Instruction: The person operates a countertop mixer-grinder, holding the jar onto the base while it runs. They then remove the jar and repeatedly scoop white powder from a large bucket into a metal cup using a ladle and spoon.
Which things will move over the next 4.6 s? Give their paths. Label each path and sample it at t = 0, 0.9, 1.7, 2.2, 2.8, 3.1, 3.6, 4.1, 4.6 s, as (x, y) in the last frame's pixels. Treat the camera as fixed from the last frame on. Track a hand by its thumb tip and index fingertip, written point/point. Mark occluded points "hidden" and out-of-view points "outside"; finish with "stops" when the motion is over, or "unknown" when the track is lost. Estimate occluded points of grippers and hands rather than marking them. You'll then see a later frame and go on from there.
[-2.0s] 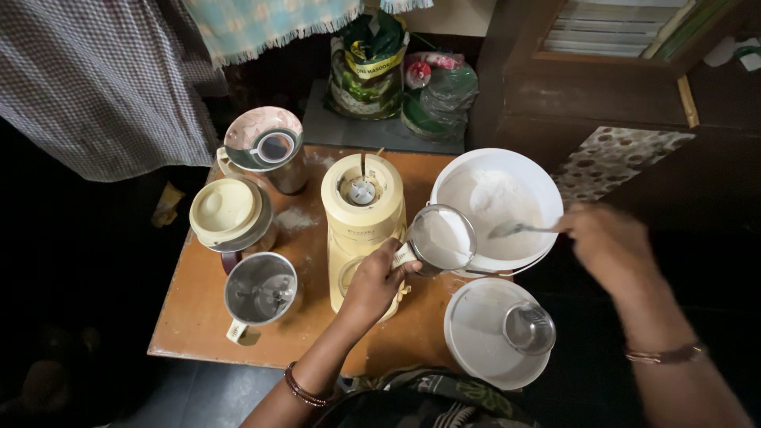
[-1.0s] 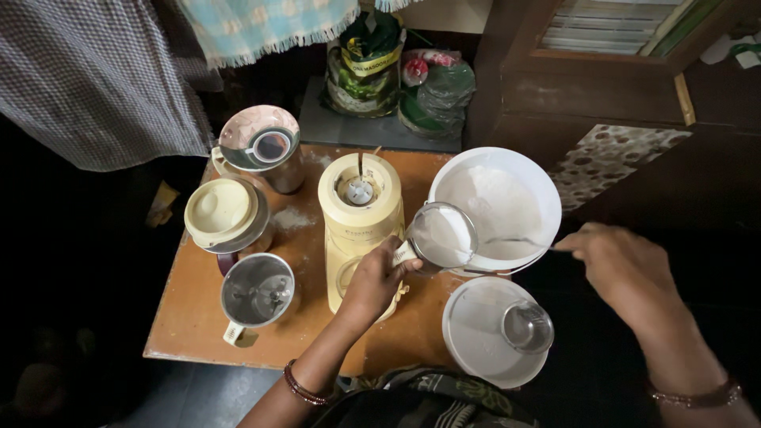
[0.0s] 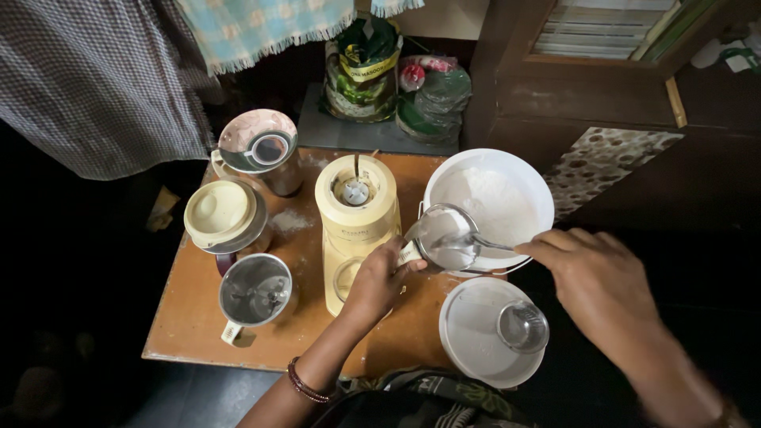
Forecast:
long steel spoon: (482, 244) (472, 253) (541, 215) (542, 184) (482, 226) (482, 234) (480, 251) (512, 225) (542, 197)
right hand: (554, 265)/(525, 250) (520, 248)/(498, 239) (577, 238)/(570, 226) (591, 221)/(592, 212) (537, 236)/(519, 227) (537, 242)/(516, 236) (513, 260)/(512, 251) (554, 245)/(547, 239) (586, 225)/(586, 216)

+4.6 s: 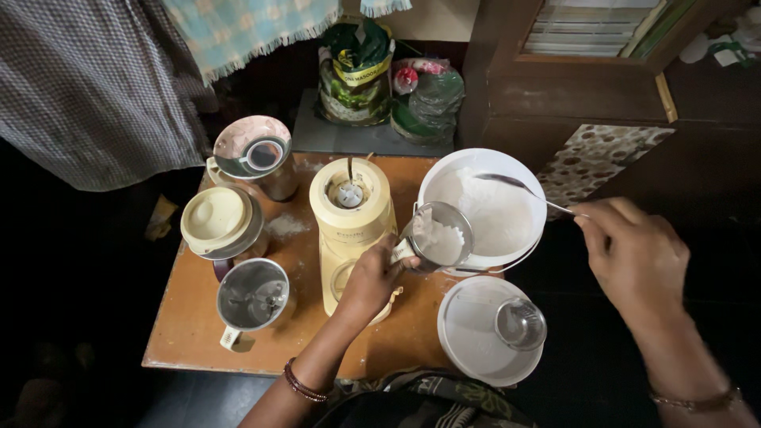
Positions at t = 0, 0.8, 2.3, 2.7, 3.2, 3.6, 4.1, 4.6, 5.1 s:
long steel spoon: (534, 195) (472, 233) (538, 202) (489, 237) (481, 240) (464, 249) (468, 248) (471, 241) (472, 234)
right hand: (577, 221)/(578, 212) (505, 242)/(518, 241) (590, 236)/(588, 228) (555, 252)/(538, 245) (546, 260)/(525, 245) (527, 273)/(499, 256) (537, 272)/(509, 252) (531, 256)/(505, 244) (538, 254)/(514, 236)

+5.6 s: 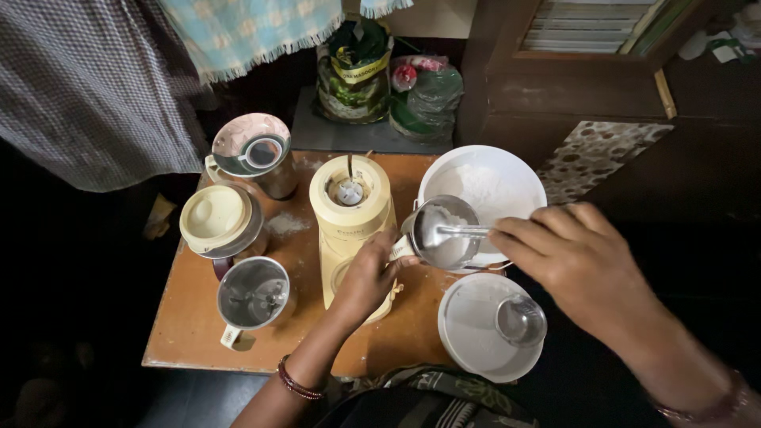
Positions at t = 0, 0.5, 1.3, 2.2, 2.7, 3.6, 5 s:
long steel spoon: (461, 231) (469, 223) (497, 240) (479, 226) (481, 234) (478, 245) (532, 204)
right hand: (527, 255)/(502, 236) (556, 258)/(518, 234) (595, 270)/(551, 247) (540, 232)/(510, 222) (585, 263)/(539, 236) (578, 270)/(529, 248) (572, 233)/(565, 218)

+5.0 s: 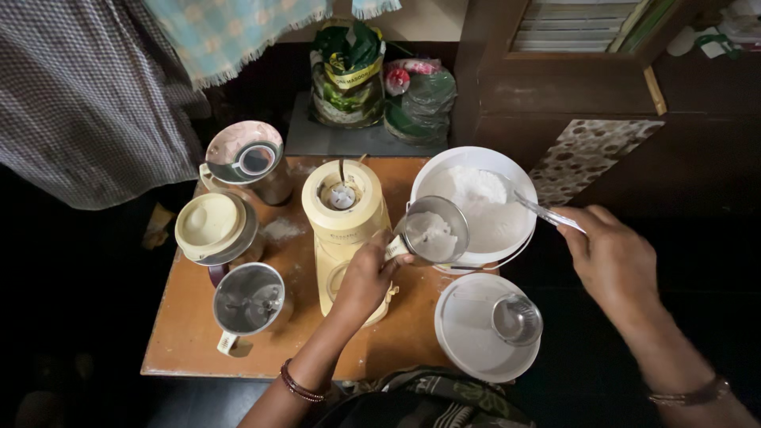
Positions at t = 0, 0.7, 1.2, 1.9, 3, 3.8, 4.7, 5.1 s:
small steel grinder jar with cream handle: (432, 232) (432, 232) (418, 238) (404, 244) (410, 242) stops
long steel spoon: (524, 203) (524, 198) (510, 235) (497, 214) (492, 208) (480, 199) (486, 230) (491, 193)
left hand: (412, 257)/(395, 237) (410, 255)/(396, 242) (395, 262)/(379, 259) (382, 267)/(370, 269) (387, 264)/(376, 264) (389, 266)/(374, 266) (397, 266)/(378, 264) (395, 266)/(380, 263)
right hand: (564, 231)/(557, 216) (596, 222)/(588, 215) (549, 221)/(537, 228) (557, 228)/(529, 215) (540, 216)/(516, 211) (524, 202)/(506, 198) (534, 219)/(519, 222) (523, 205)/(517, 191)

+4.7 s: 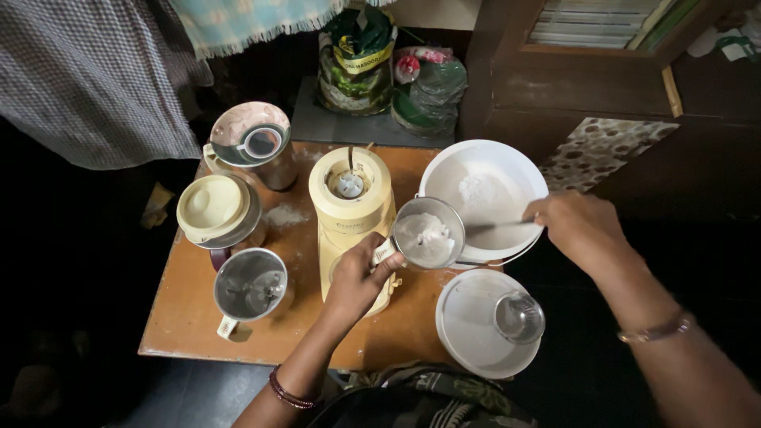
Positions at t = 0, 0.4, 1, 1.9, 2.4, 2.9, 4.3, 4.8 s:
small steel grinder jar with cream handle: (426, 234) (425, 235) (426, 235) (421, 234) (421, 236) (432, 234) (447, 233) (443, 226)
long steel spoon: (496, 225) (502, 187) (509, 190) (496, 223) (527, 179) (527, 190) (485, 247) (472, 245)
left hand: (404, 257)/(385, 253) (402, 257)/(386, 253) (404, 257)/(386, 252) (399, 258)/(383, 253) (398, 259)/(385, 256) (410, 263)/(397, 256) (416, 260)/(405, 236) (416, 255)/(401, 236)
right hand: (546, 216)/(530, 219) (535, 202)/(529, 187) (547, 205)/(536, 194) (529, 225)/(510, 215) (570, 173)/(550, 171) (577, 216)/(560, 199) (568, 260)/(537, 251) (554, 267)/(523, 252)

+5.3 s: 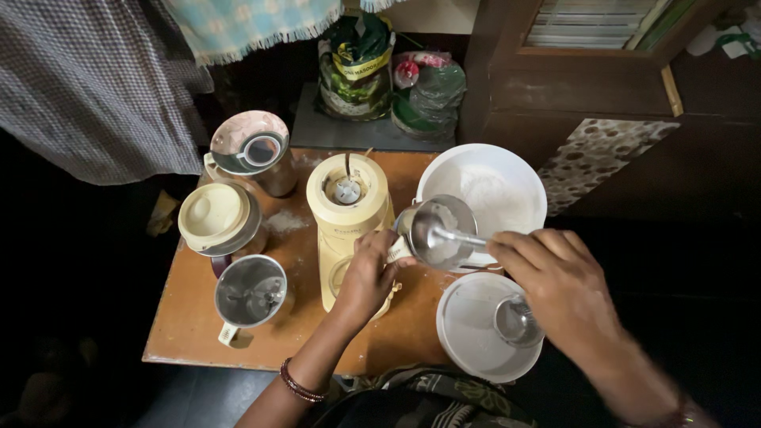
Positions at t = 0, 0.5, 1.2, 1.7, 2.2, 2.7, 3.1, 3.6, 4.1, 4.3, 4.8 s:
long steel spoon: (458, 237) (450, 230) (468, 225) (469, 226) (455, 248) (454, 235) (453, 230) (473, 229) (465, 250) (462, 249) (475, 235)
right hand: (524, 270)/(500, 251) (515, 257)/(495, 244) (524, 262)/(513, 240) (536, 268)/(515, 244) (524, 288)/(498, 265) (522, 271)/(496, 254) (526, 255)/(500, 238) (564, 279)/(523, 248) (552, 274)/(521, 256) (513, 266)/(502, 247) (531, 257)/(519, 245)

